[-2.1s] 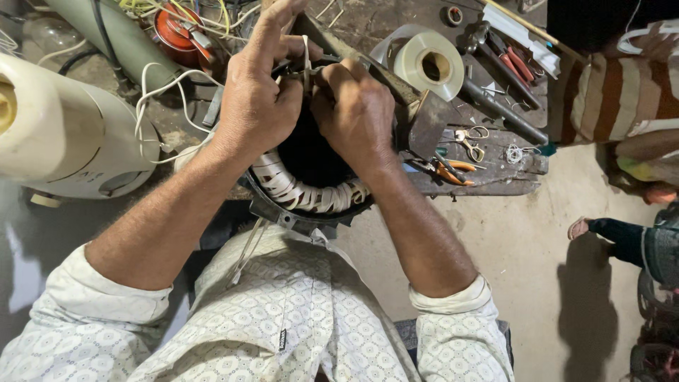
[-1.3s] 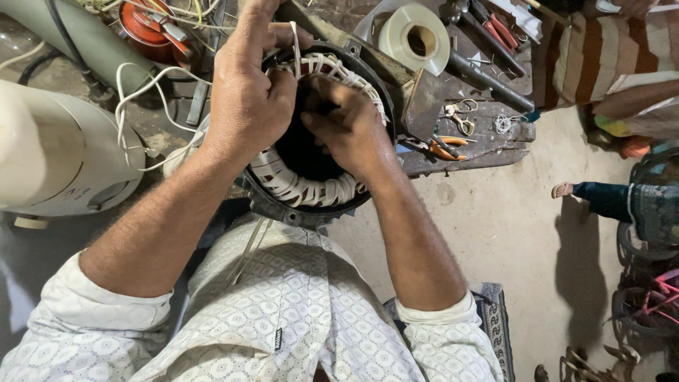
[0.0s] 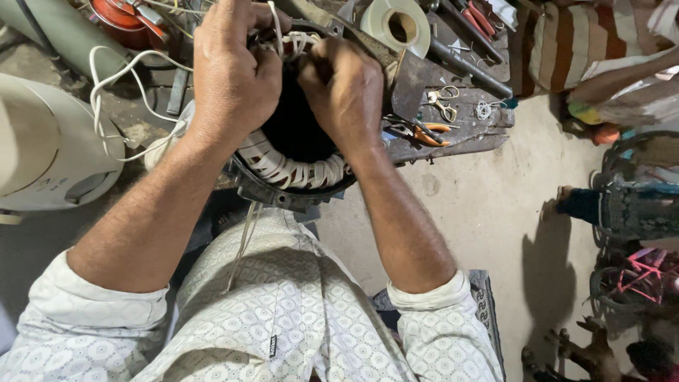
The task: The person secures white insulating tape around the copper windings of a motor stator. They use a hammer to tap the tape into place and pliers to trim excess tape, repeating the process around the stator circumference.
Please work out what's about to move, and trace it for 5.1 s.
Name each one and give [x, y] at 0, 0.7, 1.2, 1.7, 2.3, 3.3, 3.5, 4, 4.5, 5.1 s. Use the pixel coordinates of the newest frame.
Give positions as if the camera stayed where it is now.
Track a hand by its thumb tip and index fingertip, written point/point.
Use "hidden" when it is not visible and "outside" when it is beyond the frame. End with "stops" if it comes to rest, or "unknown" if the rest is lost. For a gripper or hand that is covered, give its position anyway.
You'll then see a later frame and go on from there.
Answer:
small metal hammer with red tip: [423, 129] [423, 129] [423, 129] [423, 129] [423, 129] [423, 129] [423, 129] [423, 129] [423, 129] [425, 67]
narrow white binding tape strip: [278, 30] [293, 31] [290, 29] [292, 45] [296, 48] [308, 72] [307, 70] [332, 64] [351, 65] [337, 45]
left hand: [262, 46]/[271, 1] [262, 72]/outside [258, 61]/outside [267, 66]/outside [261, 69]/[267, 36] [272, 51]/[271, 5] [269, 54]/outside [302, 88]/[303, 37] [334, 97]/[335, 55] [415, 124]/[356, 82]
right hand: [309, 60]/[318, 55] [309, 64]/[315, 59] [289, 65]/[301, 58] [311, 51]/[323, 47] [318, 49]/[332, 33] [334, 105]/[334, 78] [334, 104]/[335, 83] [365, 105]/[368, 68] [377, 110]/[381, 71] [398, 100]/[401, 95]

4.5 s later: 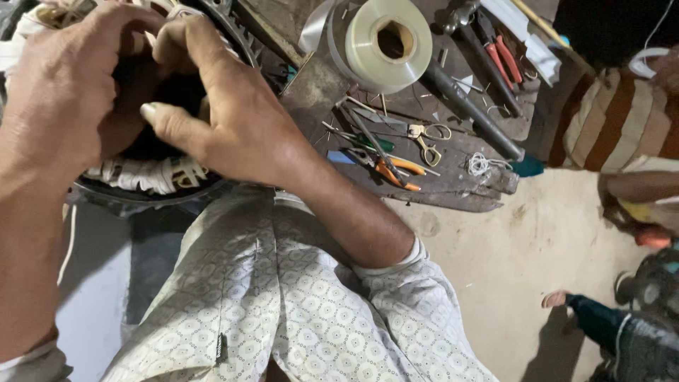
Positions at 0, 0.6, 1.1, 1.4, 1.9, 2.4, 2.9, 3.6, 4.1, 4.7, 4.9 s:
small metal hammer with red tip: [366, 134] [335, 62] outside outside outside outside outside [155, 5] [384, 20] hidden hidden
narrow white binding tape strip: [152, 40] [165, 12] [162, 5] [156, 6] [156, 3] [171, 10] outside outside outside outside outside
left hand: [160, 82]/[157, 24] [272, 152]/[201, 72] [263, 122]/[189, 85] [252, 124]/[184, 85] [251, 122]/[188, 96] [259, 124]/[199, 102] outside outside outside outside outside
right hand: [161, 112]/[174, 59] [361, 122]/[366, 117] outside outside outside outside outside [191, 17]/outside [393, 40]/[394, 45] [360, 102]/[368, 96] [365, 46]/[365, 36]

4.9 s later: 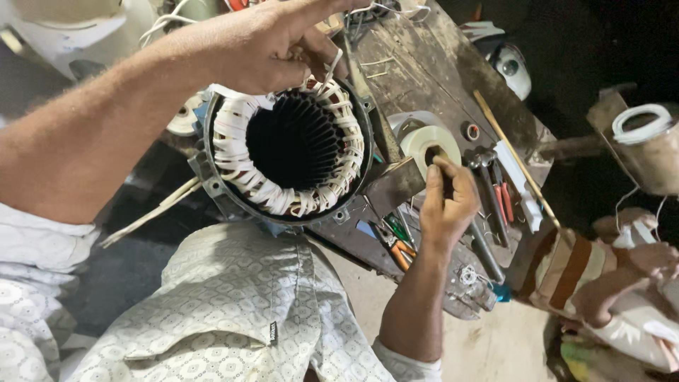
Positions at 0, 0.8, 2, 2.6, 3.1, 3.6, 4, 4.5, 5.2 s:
small metal hammer with red tip: hidden hidden hidden hidden [400, 227] [400, 227] [400, 227] [400, 227] [394, 183]
narrow white binding tape strip: [334, 64] [323, 71] hidden hidden [315, 95] [308, 126] [317, 132] [316, 128] [342, 126]
left hand: [304, 71]/outside [275, 95]/[334, 10] unknown
right hand: [434, 171]/[436, 165] [335, 110]/[340, 106] unknown

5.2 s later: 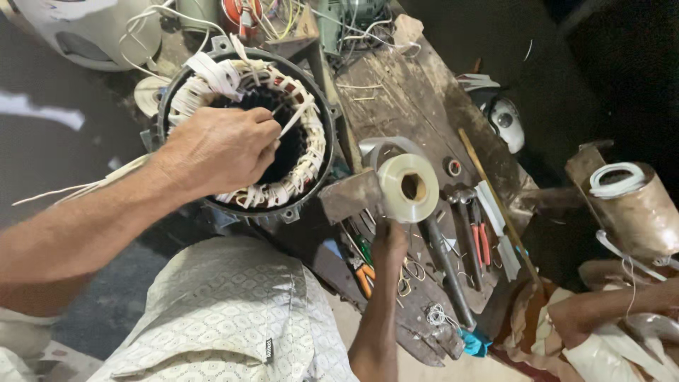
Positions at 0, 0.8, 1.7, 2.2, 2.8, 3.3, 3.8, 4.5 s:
small metal hammer with red tip: [351, 193] [334, 90] [340, 67] [385, 118] [323, 89] [329, 149] [253, 156] [325, 163]
narrow white binding tape strip: [294, 119] [293, 112] [292, 112] [295, 116] [288, 119] [324, 116] [321, 108] hidden
left hand: [271, 148]/[256, 145] [254, 146]/[257, 139] [257, 141]/[259, 136] [269, 148]/[266, 142] [251, 152]/[257, 144] [329, 113]/[327, 119] [345, 100]/[344, 98] [340, 95]/[335, 100]
right hand: [383, 216]/[385, 218] [370, 111]/[372, 107] [371, 98]/[374, 90] [389, 142]/[391, 141] [349, 121]/[356, 114] [329, 178]/[350, 194] [285, 156]/[324, 170] [346, 175]/[372, 191]

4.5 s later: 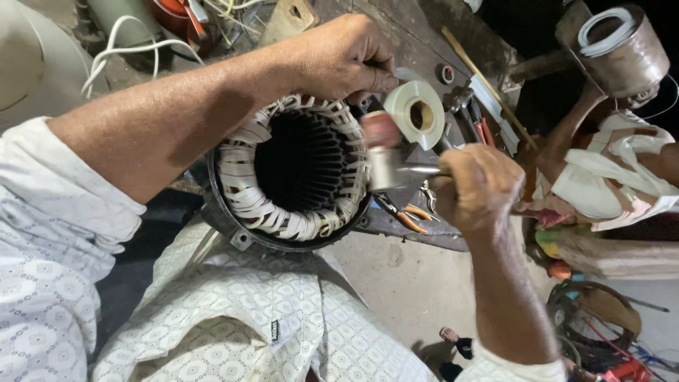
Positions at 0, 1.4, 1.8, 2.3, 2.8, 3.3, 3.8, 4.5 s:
small metal hammer with red tip: [412, 169] hidden hidden [402, 212] stops
narrow white binding tape strip: hidden [372, 73] [345, 113] [351, 110] [343, 128] [328, 145] [325, 155] [332, 162]
left hand: [392, 87]/[381, 91] [360, 92]/[374, 52] [358, 93]/[389, 28] [326, 114]/[404, 71] [318, 127]/[408, 96] [325, 117]/[384, 95] [332, 129]/[358, 116] [335, 145]/[356, 131]
right hand: [433, 171]/[449, 169] [332, 129]/[331, 119] [352, 163]/[357, 144] [322, 162]/[338, 135] [319, 163]/[334, 158] [313, 175]/[331, 157] [311, 176]/[330, 168] [324, 189]/[338, 169]

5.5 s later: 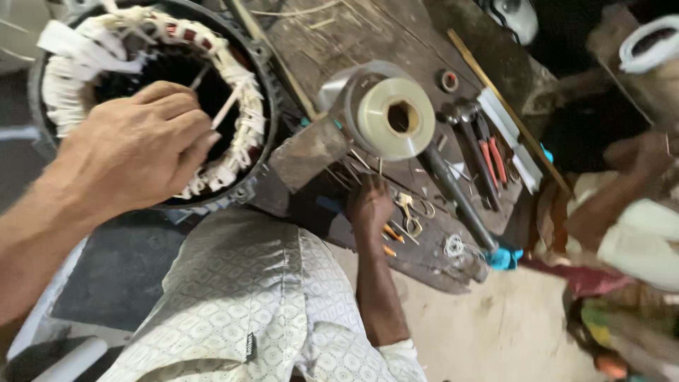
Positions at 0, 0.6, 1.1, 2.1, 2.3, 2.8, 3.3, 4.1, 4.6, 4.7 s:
small metal hammer with red tip: hidden outside [296, 20] [322, 16] [337, 23] [393, 75] [220, 218] [226, 92] [391, 174] [364, 193]
narrow white binding tape strip: [226, 108] [238, 100] [236, 100] [234, 101] [236, 96] [259, 77] [279, 60] [273, 59] [276, 55] [272, 44]
left hand: [211, 138]/[198, 130] [216, 131]/[205, 129] [214, 136]/[196, 134] [216, 136]/[194, 137] [215, 131]/[195, 133] [262, 103]/[241, 113] [308, 28]/[297, 27] [303, 26]/[297, 23] [303, 17]/[298, 21] [304, 15]/[313, 5]
right hand: [355, 183]/[359, 178] [330, 29]/outside [327, 40]/[310, 1] [344, 26]/outside [333, 40]/[316, 4] [377, 98]/[381, 86] [227, 184]/[268, 159] [218, 92]/[261, 110] [376, 187]/[379, 199] [358, 198]/[364, 203]

